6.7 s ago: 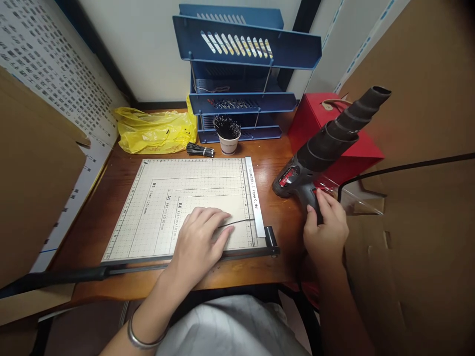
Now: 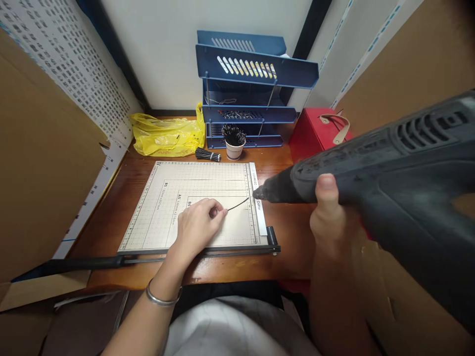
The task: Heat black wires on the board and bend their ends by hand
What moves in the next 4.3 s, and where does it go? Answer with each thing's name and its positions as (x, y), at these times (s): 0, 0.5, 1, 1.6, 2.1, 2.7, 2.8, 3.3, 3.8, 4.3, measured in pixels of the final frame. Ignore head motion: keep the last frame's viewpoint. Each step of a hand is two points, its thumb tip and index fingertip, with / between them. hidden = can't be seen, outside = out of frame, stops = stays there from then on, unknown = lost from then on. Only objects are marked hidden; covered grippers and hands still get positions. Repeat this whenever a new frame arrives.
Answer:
black heat gun: (379, 168) (293, 173) (297, 160) (316, 163) (312, 165) stops
short black wire: (235, 207) (237, 205) (237, 205) (238, 203) (228, 197) (233, 213) (235, 224) (234, 232) (242, 226) (234, 235)
right hand: (316, 174)/(330, 149) (332, 158)/(292, 164) (312, 168)/(282, 155) (315, 176)/(302, 161) (309, 168)/(271, 172) (227, 235)/(231, 237) (227, 245)/(233, 250) (232, 246)/(229, 246) (240, 236)/(238, 243) (234, 231)/(228, 224)

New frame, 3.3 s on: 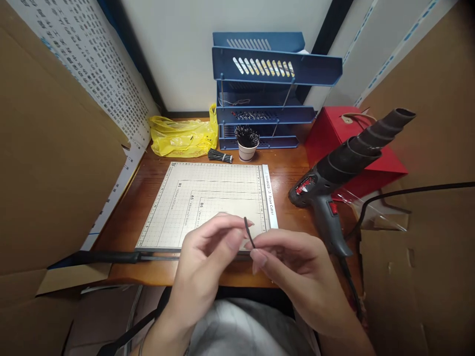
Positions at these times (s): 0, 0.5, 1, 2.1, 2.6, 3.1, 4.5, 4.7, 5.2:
short black wire: (252, 243) (260, 236) (251, 246) (253, 248) (251, 244) (245, 248) (250, 244) (246, 249) (244, 248)
left hand: (236, 228)/(245, 229) (246, 231)/(252, 234) (244, 233)/(249, 242) (242, 232)/(247, 241) (230, 244)/(239, 239) (218, 236)/(227, 242) (227, 246)/(234, 243) (228, 252)/(238, 252) (223, 254)/(235, 255)
right hand: (248, 255)/(243, 254) (255, 245)/(253, 251) (249, 239)/(242, 230) (246, 242)/(239, 233) (254, 245)/(246, 257) (248, 246)/(244, 266) (254, 248)/(249, 257) (253, 250)/(250, 264) (252, 249)/(250, 266)

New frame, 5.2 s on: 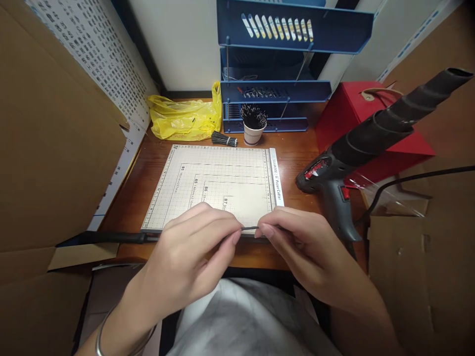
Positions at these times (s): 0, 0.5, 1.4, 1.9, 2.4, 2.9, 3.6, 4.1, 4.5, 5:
short black wire: (256, 227) (254, 230) (250, 225) (249, 229) (244, 196) (233, 217) (242, 225) (246, 234) (246, 228) (244, 231)
left hand: (231, 235)/(244, 236) (235, 236)/(244, 243) (242, 231)/(253, 249) (240, 230)/(248, 253) (228, 206)/(225, 220) (230, 215)/(230, 238) (239, 225)/(241, 248) (239, 241)/(241, 260) (232, 224)/(237, 229) (229, 228)/(237, 229)
right hand: (262, 231)/(260, 247) (260, 229)/(258, 245) (254, 220)/(250, 241) (256, 228)/(251, 245) (249, 197)/(250, 210) (241, 218)/(238, 230) (246, 231)/(243, 242) (249, 237)/(236, 223) (245, 238)/(242, 255) (244, 238)/(236, 256)

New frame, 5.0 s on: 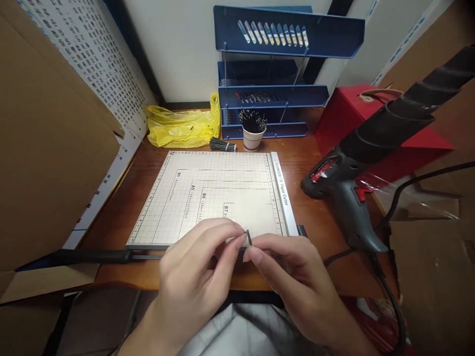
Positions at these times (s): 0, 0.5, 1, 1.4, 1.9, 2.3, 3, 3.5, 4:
short black wire: (250, 241) (248, 239) (255, 232) (255, 230) (254, 230) (255, 228) (247, 231) (242, 230) (252, 281)
left hand: (232, 239)/(242, 240) (229, 239)/(243, 236) (236, 236)/(249, 237) (237, 234)/(249, 231) (237, 237)/(250, 239) (241, 237)/(245, 227) (232, 235)/(241, 232) (234, 235)/(239, 235) (231, 236)/(234, 247)
right hand: (251, 251)/(242, 276) (251, 248)/(250, 277) (256, 240)/(255, 265) (257, 239)/(251, 254) (256, 239)/(251, 254) (258, 237)/(249, 242) (254, 239)/(242, 233) (251, 239)/(239, 231) (248, 237)/(240, 254)

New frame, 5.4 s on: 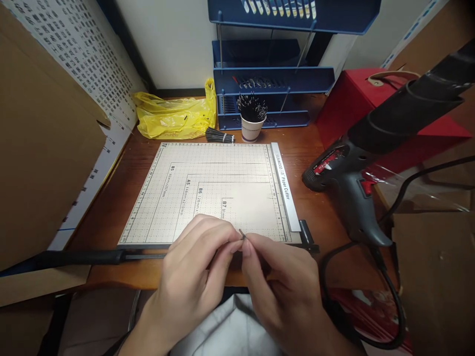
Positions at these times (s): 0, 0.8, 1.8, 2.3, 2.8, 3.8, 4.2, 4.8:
short black wire: (243, 236) (241, 233) (231, 211) (237, 220) (232, 225) (236, 225) (231, 223) (244, 223)
left hand: (227, 241)/(240, 249) (226, 237)/(235, 235) (234, 236)/(239, 242) (227, 239)/(241, 236) (229, 239)/(235, 242) (227, 238)/(237, 240) (229, 241)/(238, 243) (229, 251)/(243, 255)
right hand: (249, 248)/(254, 283) (243, 244)/(233, 254) (239, 242)/(234, 254) (236, 232)/(244, 255) (239, 236)/(246, 257) (243, 237)/(235, 250) (243, 239)/(238, 242) (239, 213)/(239, 235)

